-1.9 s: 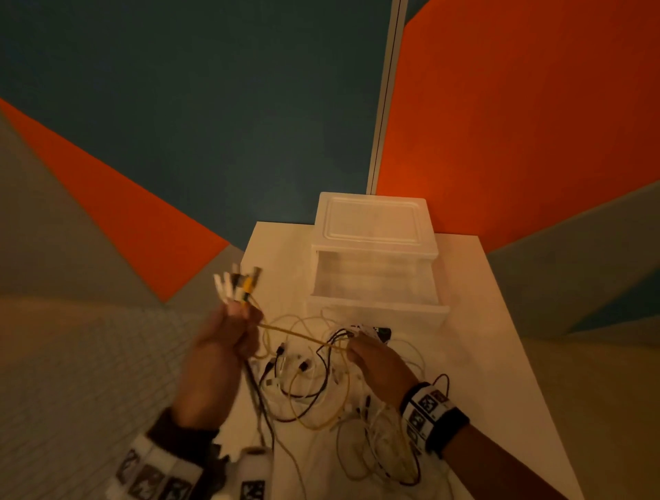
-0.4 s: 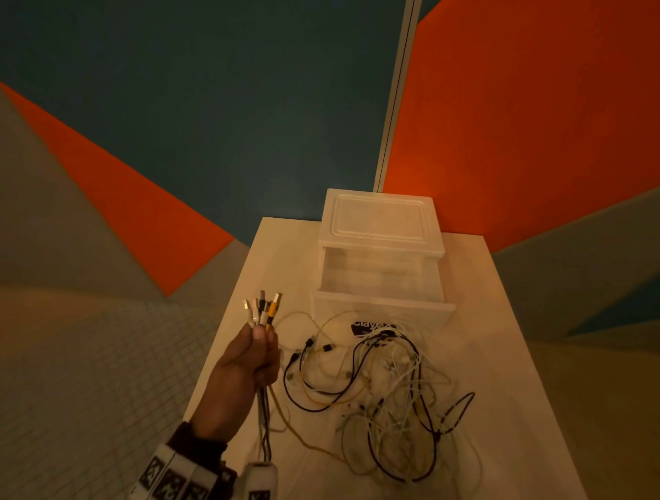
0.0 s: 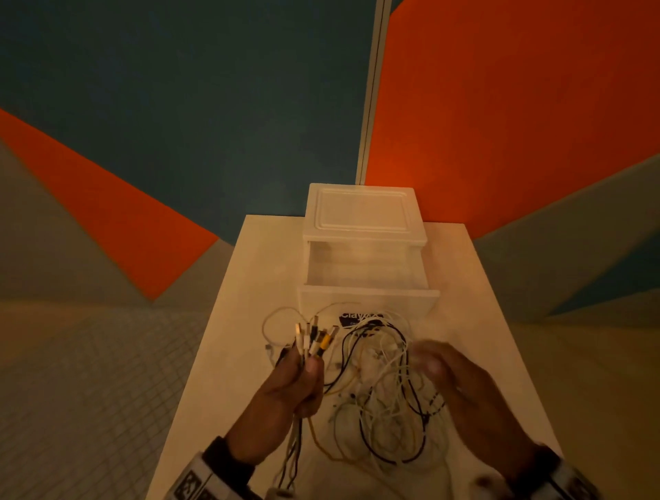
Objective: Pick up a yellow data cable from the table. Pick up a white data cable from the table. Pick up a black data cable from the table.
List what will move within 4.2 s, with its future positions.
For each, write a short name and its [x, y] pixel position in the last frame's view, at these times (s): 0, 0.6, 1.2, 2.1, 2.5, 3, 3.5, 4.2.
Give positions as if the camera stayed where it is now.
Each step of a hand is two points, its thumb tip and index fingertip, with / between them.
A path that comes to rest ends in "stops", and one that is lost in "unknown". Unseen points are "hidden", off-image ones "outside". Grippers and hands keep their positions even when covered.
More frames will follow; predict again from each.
bundle of data cables: hidden [300, 360] [297, 385] [227, 363] [278, 329] [286, 336] [268, 327] [182, 296]
yellow data cable: hidden [322, 457] [317, 484] hidden hidden hidden hidden hidden
black data cable: [338, 376] hidden hidden [271, 342] [286, 350] [307, 372] [311, 351] [293, 324]

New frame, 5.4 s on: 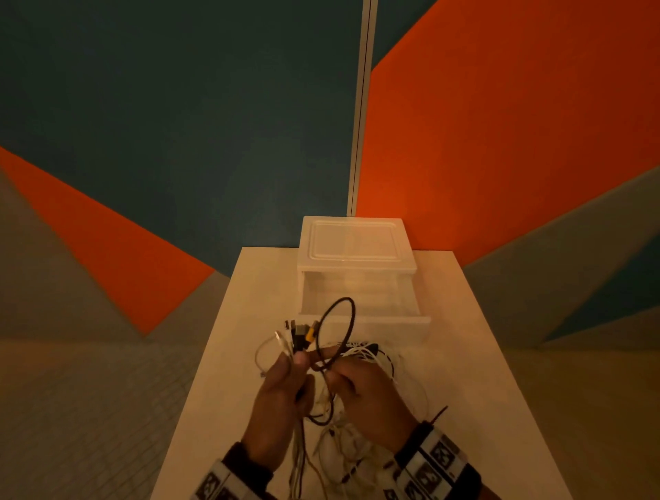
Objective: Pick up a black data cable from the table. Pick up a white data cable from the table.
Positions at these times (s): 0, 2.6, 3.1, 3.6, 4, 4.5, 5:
bundle of data cables: [298, 350] [281, 379] [244, 344] [236, 385] [201, 387] [200, 364] [259, 313]
black data cable: [335, 350] outside [296, 484] outside hidden hidden hidden
white data cable: hidden [312, 351] [312, 351] [312, 351] [312, 351] [285, 347] [298, 308]
left hand: [302, 353]/[324, 355] [285, 383]/[286, 402] [249, 347]/[253, 368] [245, 391]/[243, 407] [209, 396]/[212, 419] [205, 365]/[205, 390] [265, 313]/[274, 327]

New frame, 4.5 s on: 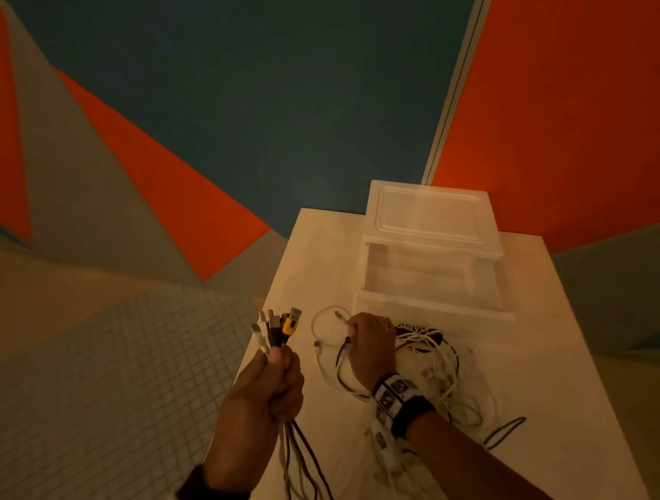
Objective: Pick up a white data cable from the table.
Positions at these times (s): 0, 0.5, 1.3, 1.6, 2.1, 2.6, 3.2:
bundle of data cables: [275, 344] [343, 296] [361, 266] [325, 255] [235, 229] [260, 222] [244, 208]
white data cable: [349, 324] [387, 295] [378, 297] [365, 306] [350, 327] [355, 324] [338, 347]
left hand: [282, 348]/[279, 373] [351, 298]/[358, 315] [368, 268]/[384, 285] [333, 256]/[347, 275] [239, 230]/[249, 245] [269, 227]/[279, 238] [255, 213]/[262, 225]
right hand: [355, 332]/[349, 331] [388, 301]/[388, 304] [381, 292]/[390, 296] [379, 311]/[379, 324] [432, 355]/[432, 364] [412, 369]/[419, 326] [459, 362]/[454, 378]

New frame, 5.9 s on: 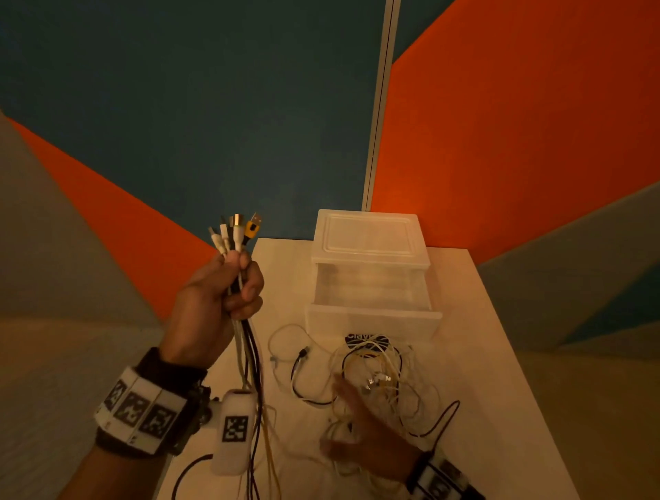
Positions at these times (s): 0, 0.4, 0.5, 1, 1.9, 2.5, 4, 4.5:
bundle of data cables: [233, 250] [224, 250] [227, 251] [227, 267] [236, 276] [294, 271] [281, 273] [311, 280]
white data cable: [294, 454] [291, 442] [291, 439] [287, 426] [285, 358] hidden hidden hidden
white data cable: hidden hidden hidden hidden [310, 315] [303, 267] [331, 262] [337, 320]
tangled pile of cables: [376, 402] [376, 402] [376, 402] [376, 402] [376, 402] [376, 402] [347, 383] [355, 389]
left hand: [237, 256]/[247, 267] [228, 254]/[239, 265] [233, 257]/[242, 268] [230, 274]/[240, 284] [241, 281]/[248, 292] [301, 275]/[316, 264] [285, 275]/[295, 291] [318, 279]/[320, 297]

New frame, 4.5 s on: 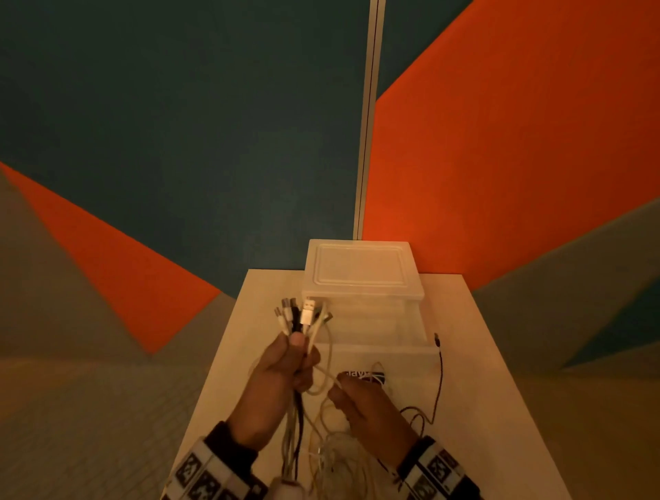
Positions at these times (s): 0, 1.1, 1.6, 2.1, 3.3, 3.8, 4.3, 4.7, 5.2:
bundle of data cables: [296, 331] [218, 305] hidden hidden hidden [252, 368] [212, 380] [182, 396] [171, 403]
white data cable: [325, 372] [281, 325] hidden hidden hidden hidden hidden hidden hidden
tangled pile of cables: [345, 454] [360, 457] stops
left hand: [303, 330]/[306, 349] [221, 309]/[241, 319] unknown
right hand: [334, 391]/[336, 405] [324, 427]/[316, 396] unknown

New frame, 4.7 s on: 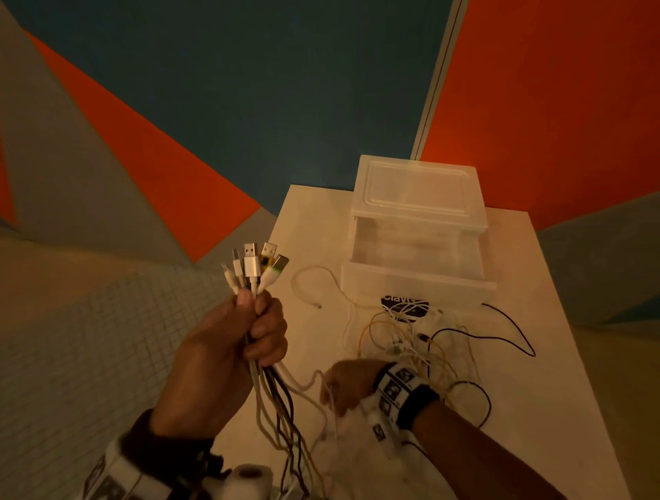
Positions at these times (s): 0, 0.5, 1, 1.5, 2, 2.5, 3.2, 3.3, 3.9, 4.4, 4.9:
bundle of data cables: [251, 289] [235, 297] [273, 277] [321, 268] [315, 255] [318, 271] [162, 189] [152, 187] [342, 258] [188, 176] [333, 282]
white data cable: [332, 274] [332, 274] [314, 307] [347, 271] [361, 319] [343, 323] [324, 274] [320, 274] [382, 316] [312, 264] [374, 333]
tangled pile of cables: [412, 361] [412, 361] [412, 361] [412, 361] [412, 361] [412, 361] [405, 383] [405, 373] [418, 377] [410, 365] [406, 376]
left hand: [254, 293]/[258, 314] [243, 290]/[262, 296] [283, 280]/[289, 287] [342, 270]/[343, 249] [323, 258]/[329, 274] [323, 273]/[341, 266] [196, 204]/[205, 205] [179, 197]/[191, 204] [349, 261]/[367, 282] [207, 180]/[213, 198] [341, 285]/[348, 292]
right hand: [336, 412]/[324, 402] [315, 316]/[313, 310] [336, 287]/[326, 282] [335, 256]/[338, 250] [351, 258]/[350, 237] [357, 282]/[360, 299] [415, 315]/[418, 336] [422, 322]/[423, 342] [375, 316]/[359, 317] [411, 334]/[402, 341] [400, 309]/[387, 305]

